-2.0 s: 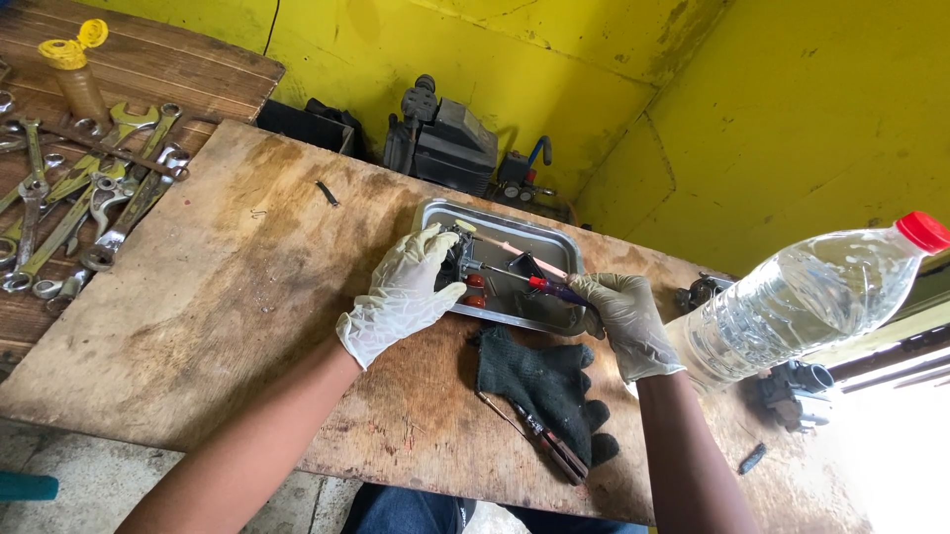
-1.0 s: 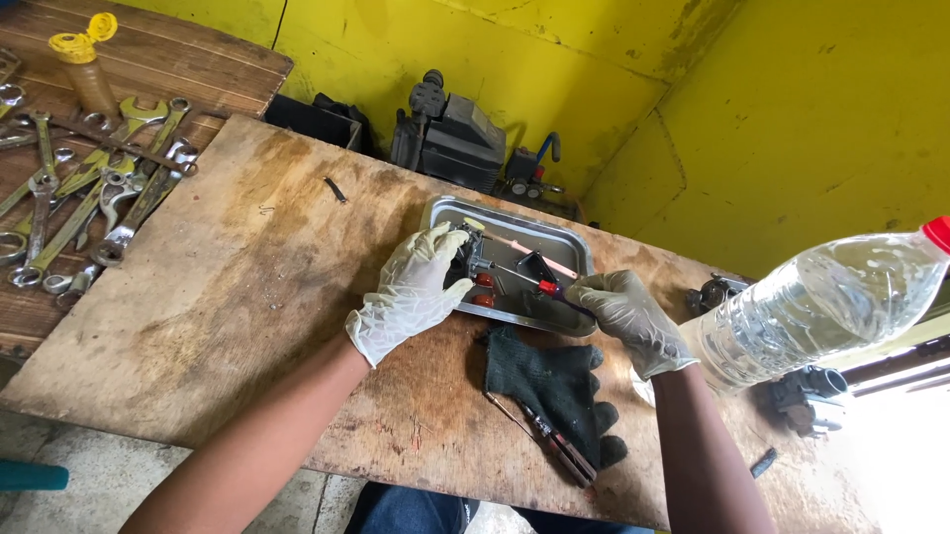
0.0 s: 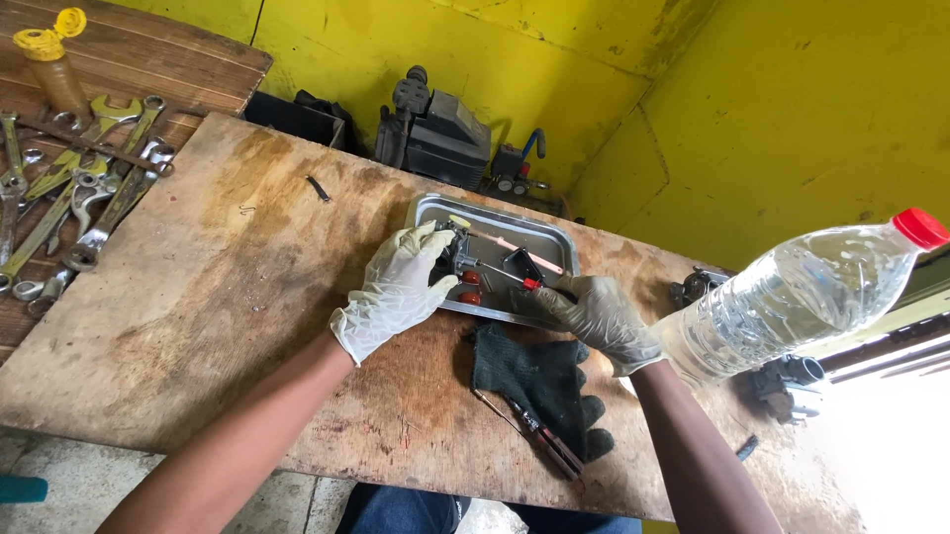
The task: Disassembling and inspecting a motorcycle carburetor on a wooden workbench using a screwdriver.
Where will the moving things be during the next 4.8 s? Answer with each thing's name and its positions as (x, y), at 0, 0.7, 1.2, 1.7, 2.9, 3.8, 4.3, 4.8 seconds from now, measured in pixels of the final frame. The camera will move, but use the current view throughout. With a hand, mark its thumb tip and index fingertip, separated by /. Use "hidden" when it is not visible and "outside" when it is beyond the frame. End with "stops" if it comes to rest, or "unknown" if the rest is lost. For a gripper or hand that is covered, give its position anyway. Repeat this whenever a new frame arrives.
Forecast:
purple-handled screwdriver with red collar: (537, 288) (541, 284) (539, 283) (540, 283) (541, 277) (548, 272) (547, 279) (583, 344)
right hand: (537, 296)/(547, 302) (535, 293)/(547, 295) (526, 304)/(545, 297) (537, 295)/(554, 289) (539, 298)/(546, 276) (526, 272)/(529, 277) (512, 285)/(515, 284) (577, 328)/(563, 322)

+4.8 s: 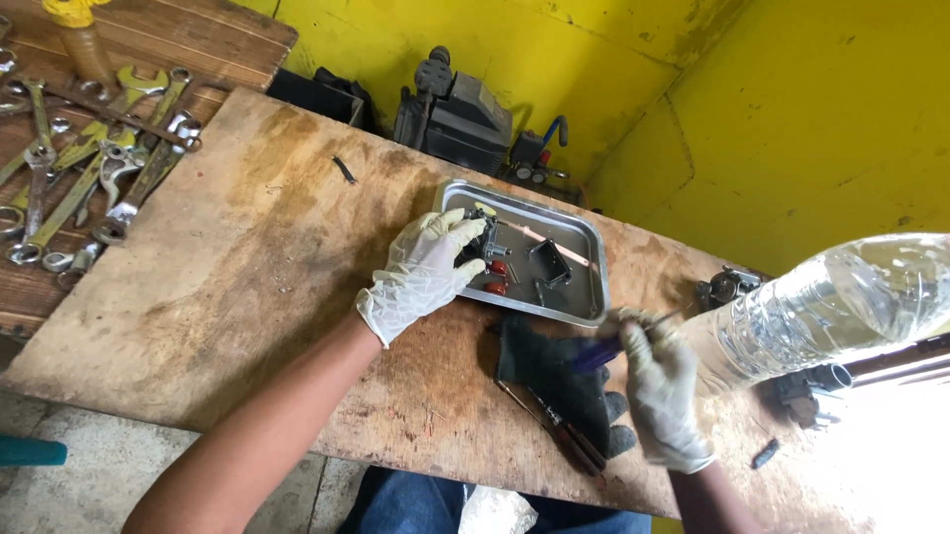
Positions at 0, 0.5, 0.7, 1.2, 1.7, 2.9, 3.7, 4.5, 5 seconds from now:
purple-handled screwdriver with red collar: (617, 344) (598, 295) (578, 269) (584, 277) (577, 270) stops
right hand: (612, 327)/(596, 320) (581, 320)/(594, 286) (589, 304)/(597, 271) (634, 261)/(626, 267) (624, 263)/(618, 276) (618, 255)/(603, 283) (605, 271)/(630, 260) (609, 269)/(628, 266) (609, 277)/(620, 268)

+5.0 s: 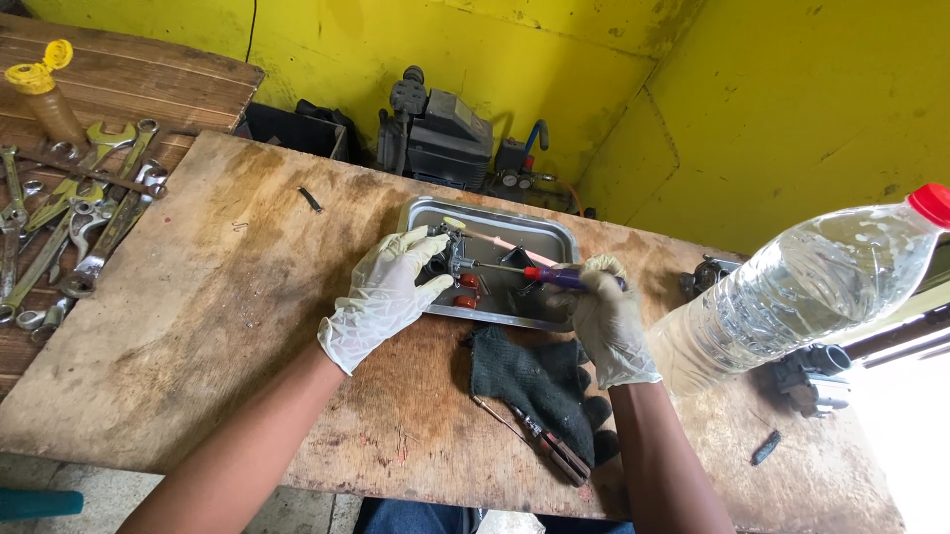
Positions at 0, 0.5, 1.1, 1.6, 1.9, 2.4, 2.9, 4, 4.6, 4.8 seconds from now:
purple-handled screwdriver with red collar: (548, 276) (546, 279) (512, 368) stops
right hand: (574, 277)/(585, 268) (565, 292)/(573, 278) (535, 387)/(531, 355) (486, 275)/(493, 274) (484, 266)/(493, 268) (477, 268)/(486, 262) (471, 280)/(480, 267) (468, 266)/(489, 258) (468, 281)/(492, 261) (484, 277)/(499, 262)

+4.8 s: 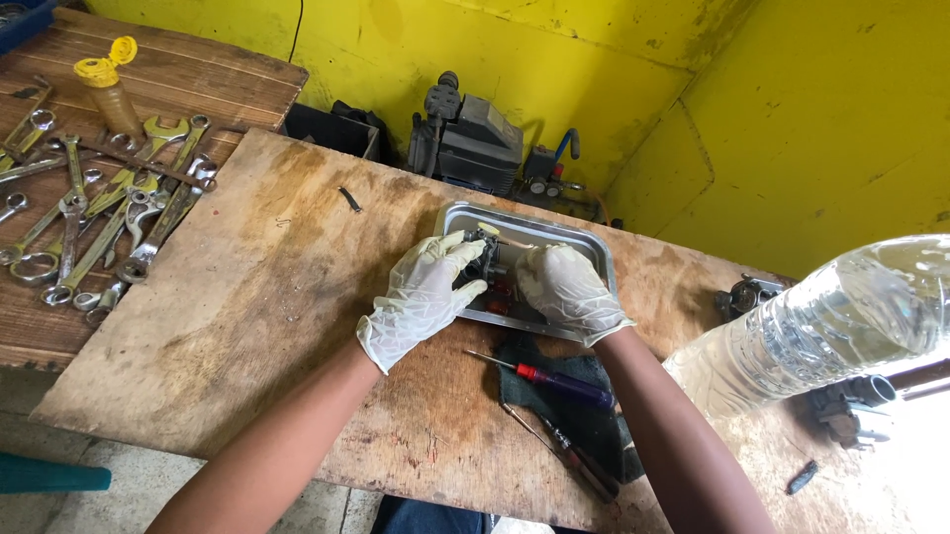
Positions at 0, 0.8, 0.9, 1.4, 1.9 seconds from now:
left hand: (487, 289)/(484, 249) (497, 291)/(487, 236) (497, 292)/(483, 229) stops
right hand: (517, 283)/(532, 268) (562, 283)/(570, 275) (562, 284)/(570, 276) (571, 277)/(576, 272) (548, 301)/(554, 281)

